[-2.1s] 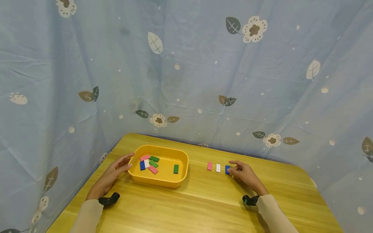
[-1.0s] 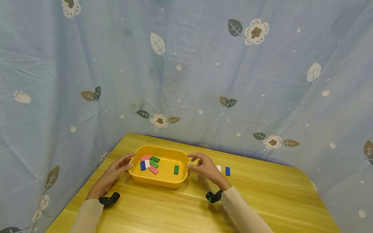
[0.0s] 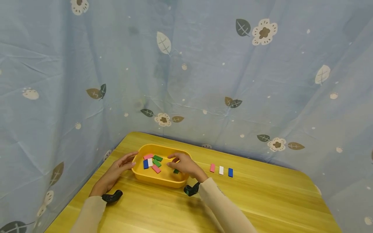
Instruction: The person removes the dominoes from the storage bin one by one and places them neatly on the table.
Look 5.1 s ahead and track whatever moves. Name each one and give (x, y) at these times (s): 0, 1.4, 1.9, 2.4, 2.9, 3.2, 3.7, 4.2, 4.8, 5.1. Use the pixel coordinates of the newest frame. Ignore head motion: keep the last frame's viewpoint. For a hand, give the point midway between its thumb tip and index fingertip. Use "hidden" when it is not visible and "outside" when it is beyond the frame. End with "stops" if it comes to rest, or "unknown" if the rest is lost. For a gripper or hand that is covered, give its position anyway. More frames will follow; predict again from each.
green domino: (176, 171) (167, 161) (169, 157) (182, 155) (199, 156) (209, 159) (221, 161) (231, 165) (241, 170) (242, 173)
right hand: (165, 162) (165, 163) (167, 159) (179, 156) (196, 157) (206, 159) (219, 161) (229, 166) (239, 171) (240, 173)

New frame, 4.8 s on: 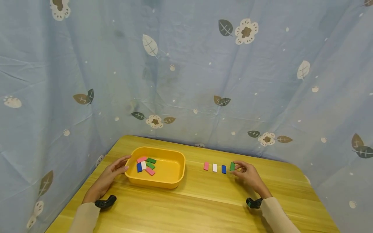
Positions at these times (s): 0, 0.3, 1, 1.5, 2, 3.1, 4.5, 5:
right hand: (231, 167) (232, 170) (232, 171) (232, 171) (232, 171) (205, 154) (163, 156) (154, 156)

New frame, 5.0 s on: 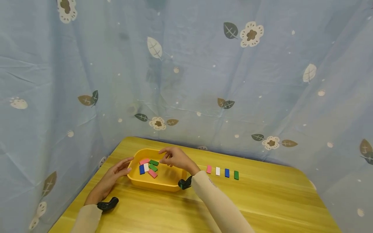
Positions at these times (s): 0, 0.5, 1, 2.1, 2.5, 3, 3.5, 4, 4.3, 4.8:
green domino: (154, 162) (154, 162) (154, 162) (153, 165) (154, 166) (154, 166) (156, 164) (168, 159) (181, 157) (200, 156)
right hand: (157, 159) (154, 163) (155, 165) (154, 167) (154, 168) (153, 168) (155, 166) (167, 160) (179, 158) (199, 156)

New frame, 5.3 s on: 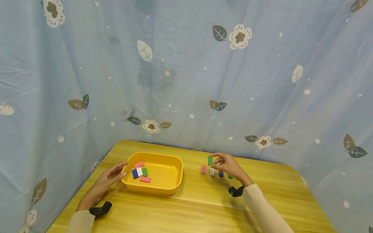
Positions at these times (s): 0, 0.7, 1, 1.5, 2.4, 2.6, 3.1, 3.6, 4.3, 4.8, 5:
green domino: (210, 161) (228, 168) (234, 171) (240, 175) stops
right hand: (209, 161) (227, 168) (233, 172) (239, 176) (238, 175) (237, 174) (229, 165) (207, 160) (176, 162) (158, 167) (153, 170)

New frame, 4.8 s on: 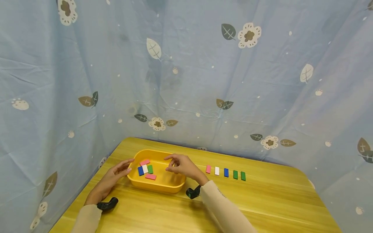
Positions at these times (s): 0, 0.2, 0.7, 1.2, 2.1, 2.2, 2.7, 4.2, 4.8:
pink domino: (150, 177) (150, 177) (150, 177) (149, 178) (148, 179) (148, 179) (149, 177) (186, 163) (205, 166)
right hand: (163, 165) (158, 168) (151, 175) (153, 182) (148, 180) (148, 180) (148, 179) (185, 164) (204, 167)

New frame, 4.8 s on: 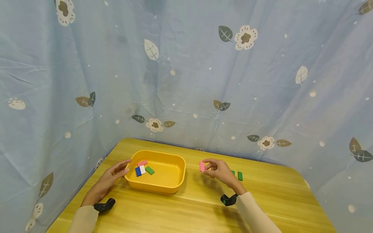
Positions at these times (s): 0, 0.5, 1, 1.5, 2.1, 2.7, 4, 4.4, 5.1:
pink domino: (202, 166) (208, 174) (207, 180) stops
right hand: (201, 167) (207, 175) (206, 181) (204, 180) (204, 182) (198, 169) (158, 155) (155, 157) (150, 168)

